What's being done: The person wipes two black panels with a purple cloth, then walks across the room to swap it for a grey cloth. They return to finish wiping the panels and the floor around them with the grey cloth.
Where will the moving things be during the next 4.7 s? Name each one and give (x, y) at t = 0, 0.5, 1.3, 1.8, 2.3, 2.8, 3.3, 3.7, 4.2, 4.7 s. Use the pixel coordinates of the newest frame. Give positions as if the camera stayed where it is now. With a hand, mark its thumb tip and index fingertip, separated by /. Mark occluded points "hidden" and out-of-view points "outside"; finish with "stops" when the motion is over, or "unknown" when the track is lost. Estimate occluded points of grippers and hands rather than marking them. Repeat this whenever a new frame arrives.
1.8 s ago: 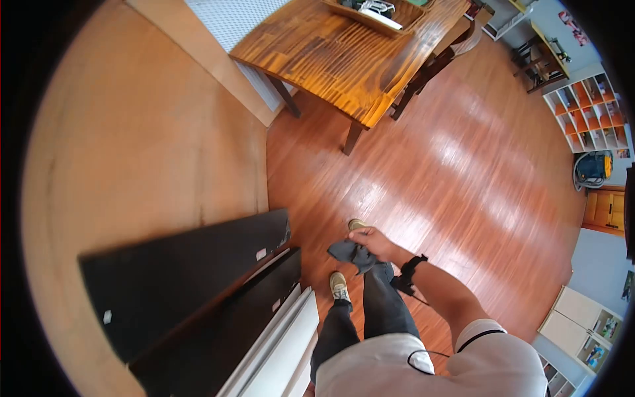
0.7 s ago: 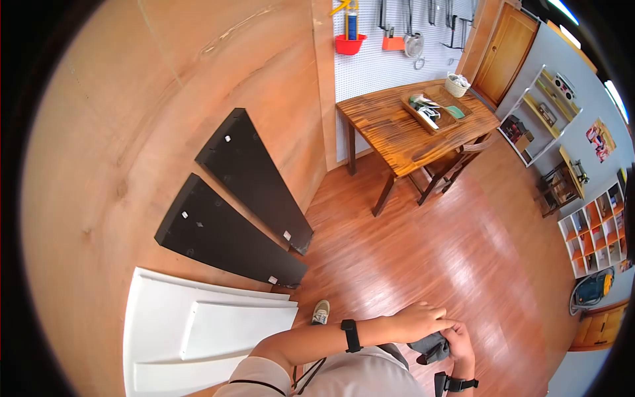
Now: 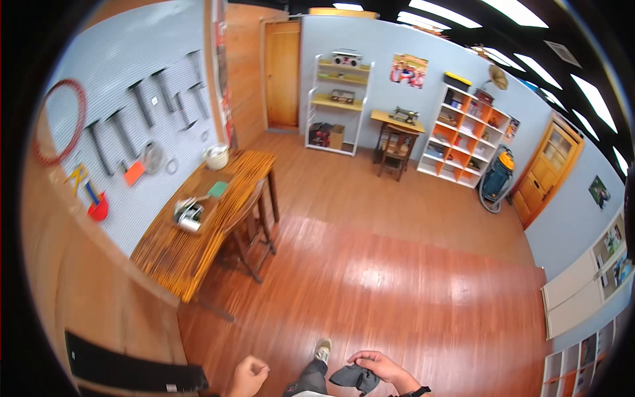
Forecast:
grey cloth: (354, 378) (401, 278) (393, 164) (387, 137) (374, 133) (369, 116) (371, 112) (374, 108) (368, 107) (368, 106)
left hand: (265, 369)/(262, 368) (336, 227)/(337, 226) (334, 160)/(333, 165) (344, 129)/(346, 130) (334, 128)/(334, 130) (355, 86)/(353, 88) (356, 77)/(355, 78) (345, 106)/(345, 107) (338, 115)/(338, 117) (368, 104)/(373, 106)
right hand: (356, 361)/(349, 361) (409, 267)/(404, 267) (396, 158)/(392, 159) (391, 133)/(388, 134) (376, 130)/(374, 131) (371, 113)/(370, 114) (374, 110)/(373, 110) stops

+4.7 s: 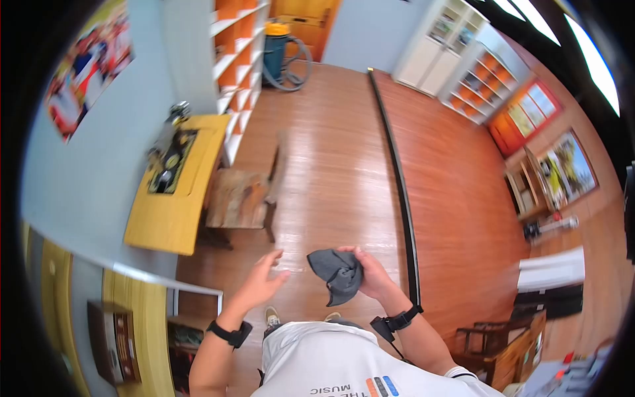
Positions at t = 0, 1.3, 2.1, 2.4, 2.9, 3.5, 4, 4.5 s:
grey cloth: (336, 273) (483, 215) (530, 217) (537, 217) (544, 246) (555, 260) (553, 276) (552, 284)
left hand: (289, 273)/(281, 252) (493, 210)/(494, 209) unknown
right hand: (356, 247)/(339, 250) (484, 224)/(473, 222) unknown

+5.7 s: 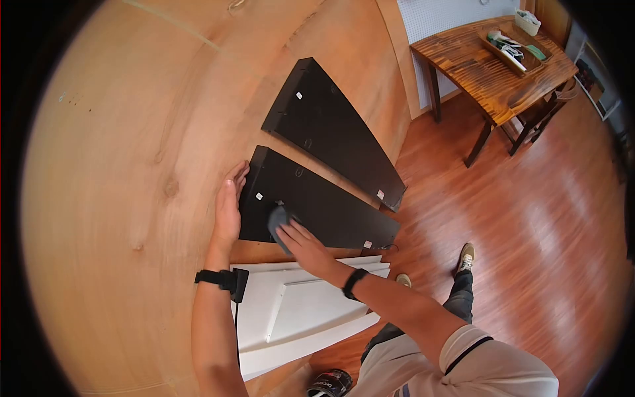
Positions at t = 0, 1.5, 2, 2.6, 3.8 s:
grey cloth: (280, 225) (277, 240) (281, 231) (425, 273) hidden
right hand: (299, 243)/(284, 227) (287, 261)/(280, 241) (282, 256)/(277, 234) (427, 274)/(427, 271) unknown

